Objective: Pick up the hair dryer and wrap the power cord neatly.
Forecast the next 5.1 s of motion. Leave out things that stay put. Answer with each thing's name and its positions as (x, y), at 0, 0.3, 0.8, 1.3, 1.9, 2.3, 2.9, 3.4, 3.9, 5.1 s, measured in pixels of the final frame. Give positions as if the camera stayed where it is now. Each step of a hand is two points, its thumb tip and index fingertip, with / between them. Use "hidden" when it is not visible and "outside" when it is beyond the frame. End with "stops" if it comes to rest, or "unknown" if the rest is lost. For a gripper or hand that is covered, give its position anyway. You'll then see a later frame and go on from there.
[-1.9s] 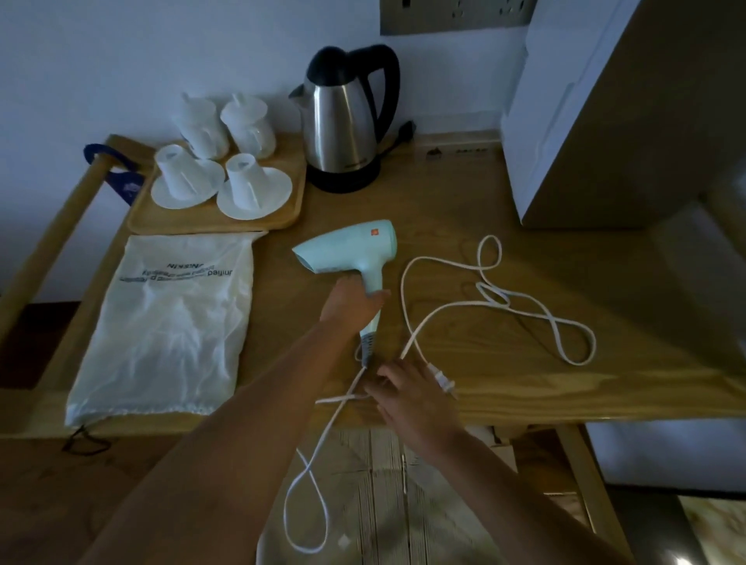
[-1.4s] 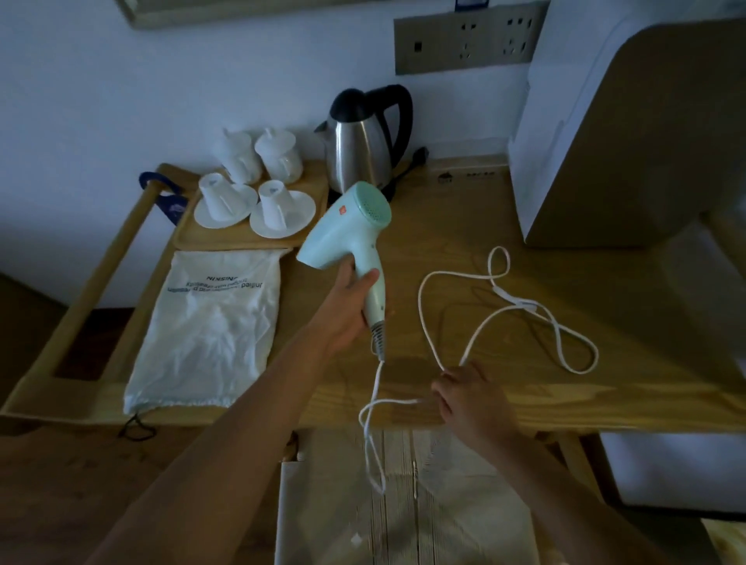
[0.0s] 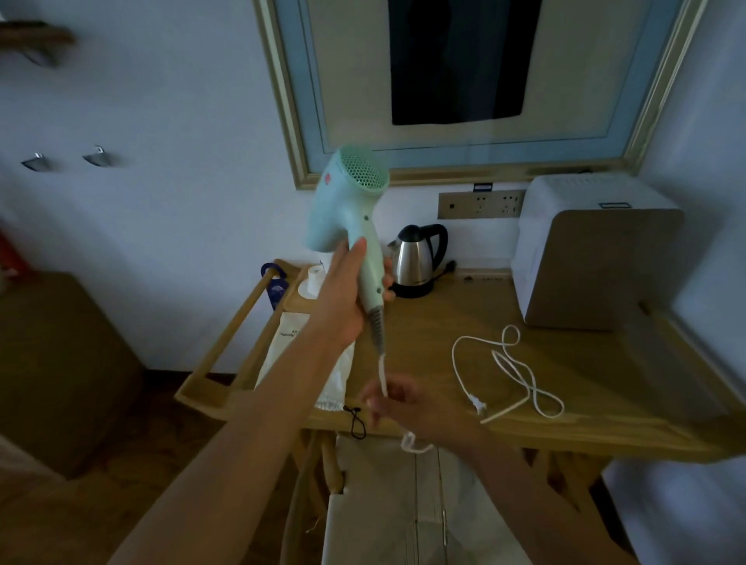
mint green hair dryer with white cord: (356, 215) (325, 241) (330, 307) (344, 329) (418, 394) (384, 362) (360, 322) (397, 417) (354, 322) (352, 366)
left hand: (364, 240)/(376, 244) (320, 261)/(336, 280) (321, 325)/(328, 338) (336, 343)/(346, 355) (387, 410)/(382, 378) (388, 385)/(375, 391) (353, 332)/(373, 355) (355, 433)/(358, 432) (346, 350)/(353, 348) (350, 382)/(355, 407)
right hand: (368, 401)/(361, 403) (426, 413)/(439, 430) (429, 376)/(432, 385) (442, 326)/(452, 333) (422, 300)/(433, 315) (396, 307)/(382, 303) (428, 417)/(431, 444) (440, 376)/(451, 392) (460, 397)/(466, 415) (412, 394)/(401, 399)

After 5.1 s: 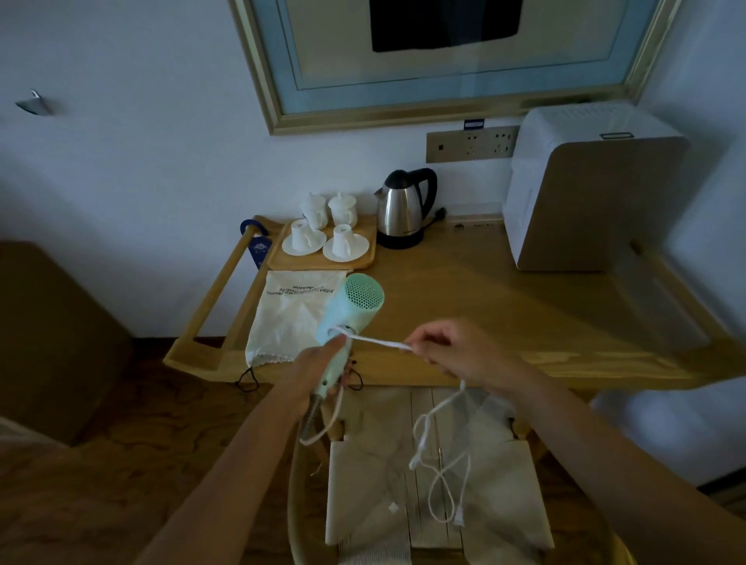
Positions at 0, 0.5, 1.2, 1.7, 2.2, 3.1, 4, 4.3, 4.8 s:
mint green hair dryer with white cord: (346, 318) (350, 305) (395, 395) (371, 334) (364, 310) (387, 384) (375, 337) (365, 319) (316, 267)
left hand: (344, 335)/(351, 360) (331, 326)/(362, 345) (388, 418)/(376, 421) (371, 356)/(376, 368) (349, 317)/(375, 344) (374, 421)/(368, 404) (364, 343)/(378, 379) (352, 332)/(370, 361) (302, 279)/(324, 306)
right hand: (411, 343)/(400, 349) (427, 394)/(430, 409) (402, 309)/(405, 308) (419, 392)/(420, 412) (425, 409)/(419, 430) (389, 328)/(388, 334) (408, 377)/(409, 389) (413, 399)/(416, 418) (442, 423)/(439, 433)

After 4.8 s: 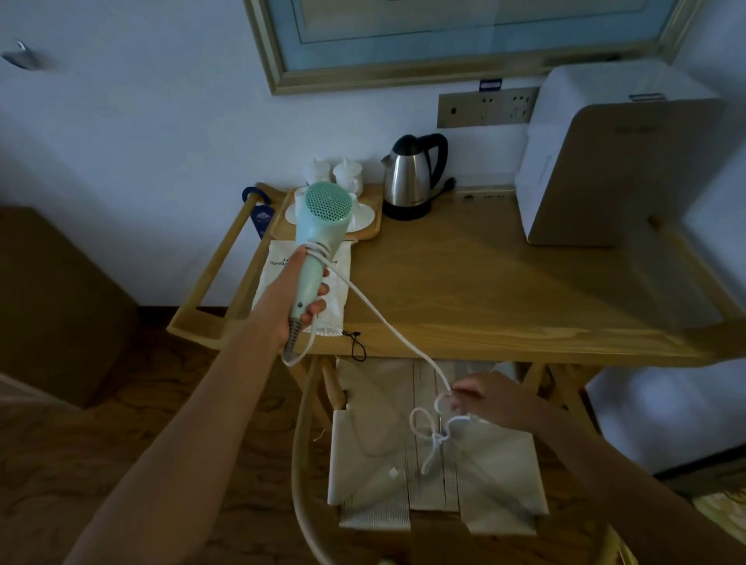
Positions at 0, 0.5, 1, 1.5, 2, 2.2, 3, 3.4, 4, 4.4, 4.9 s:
mint green hair dryer with white cord: (319, 234) (291, 219) (286, 258) (372, 217) (396, 237) (383, 232) (425, 373) (399, 323) (368, 275) (377, 263) (427, 377)
left hand: (305, 247)/(328, 275) (278, 231)/(298, 259) (282, 269)/(292, 293) (353, 224)/(364, 259) (378, 244)/(380, 276) (364, 241)/(373, 273) (412, 389)/(404, 384) (390, 372)/(384, 343) (374, 317)/(359, 296) (362, 292)/(377, 317) (388, 374)/(391, 381)
right hand: (446, 395)/(442, 405) (509, 334)/(493, 351) (547, 295)/(524, 301) (416, 324)/(448, 260) (450, 343)/(421, 355) (456, 360)/(444, 381) (417, 282)/(420, 287) (428, 304)/(415, 305) (433, 364)/(416, 367) (441, 351)/(441, 368) (445, 353)/(441, 357)

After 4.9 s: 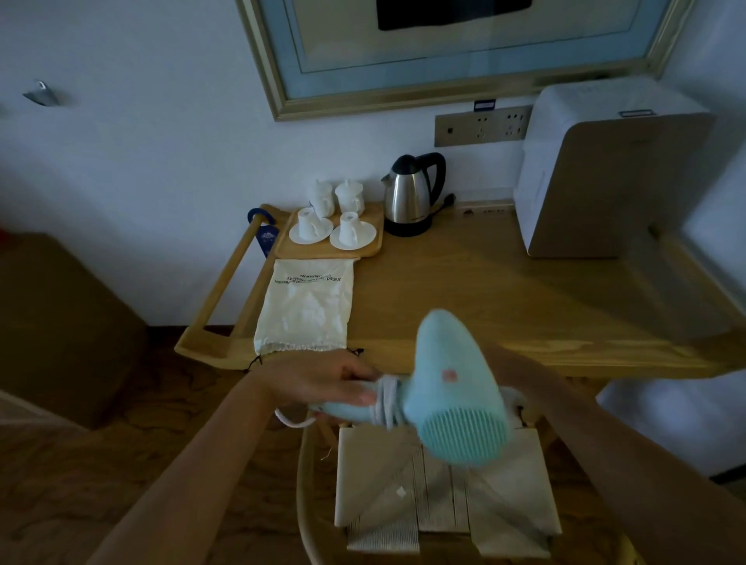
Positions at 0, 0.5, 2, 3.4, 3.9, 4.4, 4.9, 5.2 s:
mint green hair dryer with white cord: (427, 394) (409, 392) (348, 178) (394, 234) (382, 255) (437, 436) (410, 330) (416, 361)
left hand: (386, 392)/(390, 399) (395, 419)/(384, 395) (334, 199)/(356, 228) (383, 256)/(386, 294) (362, 282)/(375, 307) (391, 449)/(388, 427) (393, 388)/(386, 358) (388, 385)/(385, 347)
right hand: (446, 369)/(442, 373) (419, 322)/(418, 322) (401, 384)/(400, 388) (410, 308)/(381, 318) (451, 409)/(443, 424) (430, 324)/(429, 329) (421, 343)/(411, 342) (399, 330)/(390, 325)

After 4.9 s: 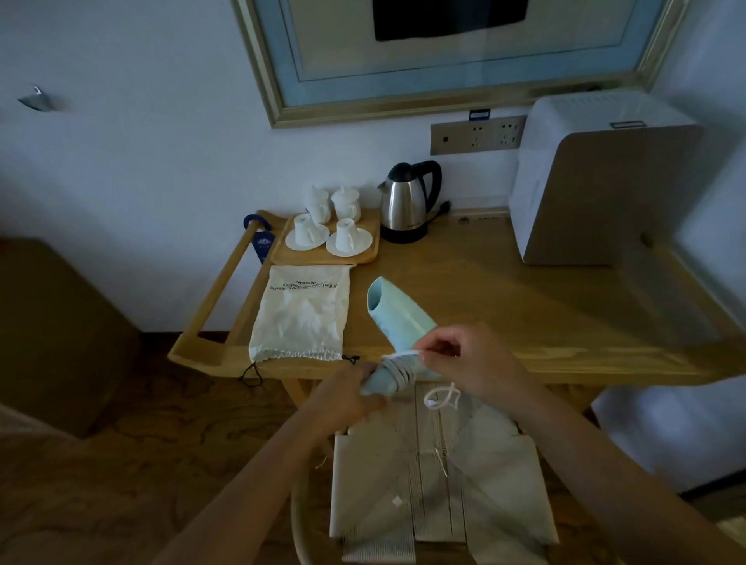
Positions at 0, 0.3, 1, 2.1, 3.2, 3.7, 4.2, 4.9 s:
mint green hair dryer with white cord: (407, 339) (413, 370) (387, 307) (419, 383) (375, 321) (384, 285) (445, 368) (404, 368)
left hand: (390, 397)/(382, 366) (384, 393)/(381, 355) (362, 341)/(382, 359) (381, 430)/(383, 401) (370, 352)/(363, 367) (360, 319)/(377, 347) (372, 385)/(377, 382) (370, 395)/(358, 369)
right hand: (418, 352)/(407, 351) (396, 339)/(387, 334) (447, 401)/(444, 423) (428, 294)/(438, 303) (428, 361)/(437, 375) (436, 389)/(435, 411) (454, 375)/(452, 373) (387, 331)/(386, 334)

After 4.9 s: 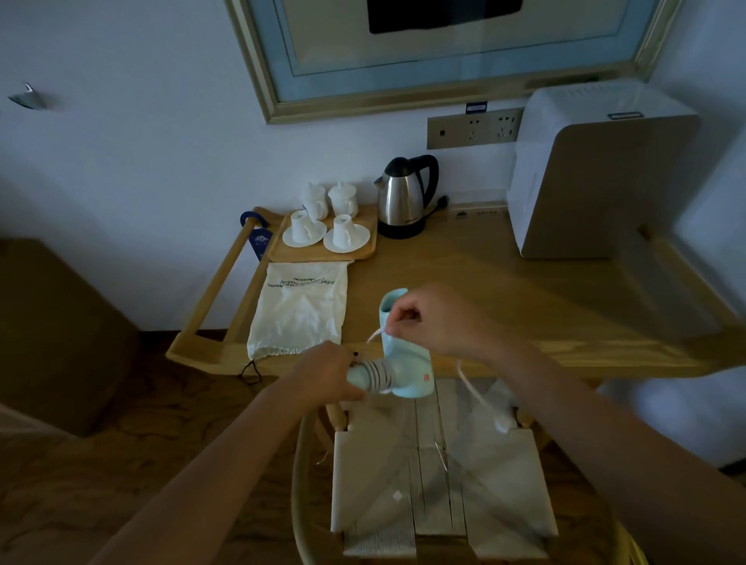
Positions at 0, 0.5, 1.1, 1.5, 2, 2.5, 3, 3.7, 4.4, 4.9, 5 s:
mint green hair dryer with white cord: (401, 363) (394, 331) (358, 274) (339, 261) (365, 261) (351, 269) (365, 293) (420, 415) (363, 296) (360, 267) (369, 280)
left hand: (368, 391)/(356, 366) (372, 375)/(360, 343) (347, 303)/(354, 314) (326, 290)/(333, 300) (342, 291)/(348, 314) (340, 312)/(338, 324) (322, 320)/(340, 345) (375, 437)/(367, 425) (332, 338)/(345, 352) (329, 335)/(357, 337) (329, 344)/(355, 341)
right hand: (383, 327)/(383, 330) (399, 332)/(395, 336) (438, 386)/(432, 386) (457, 383)/(451, 395) (438, 384)/(431, 411) (461, 381)/(452, 405) (426, 386)/(425, 397) (381, 276)/(394, 277) (423, 373)/(422, 380) (453, 404)/(447, 418) (460, 388)/(456, 402)

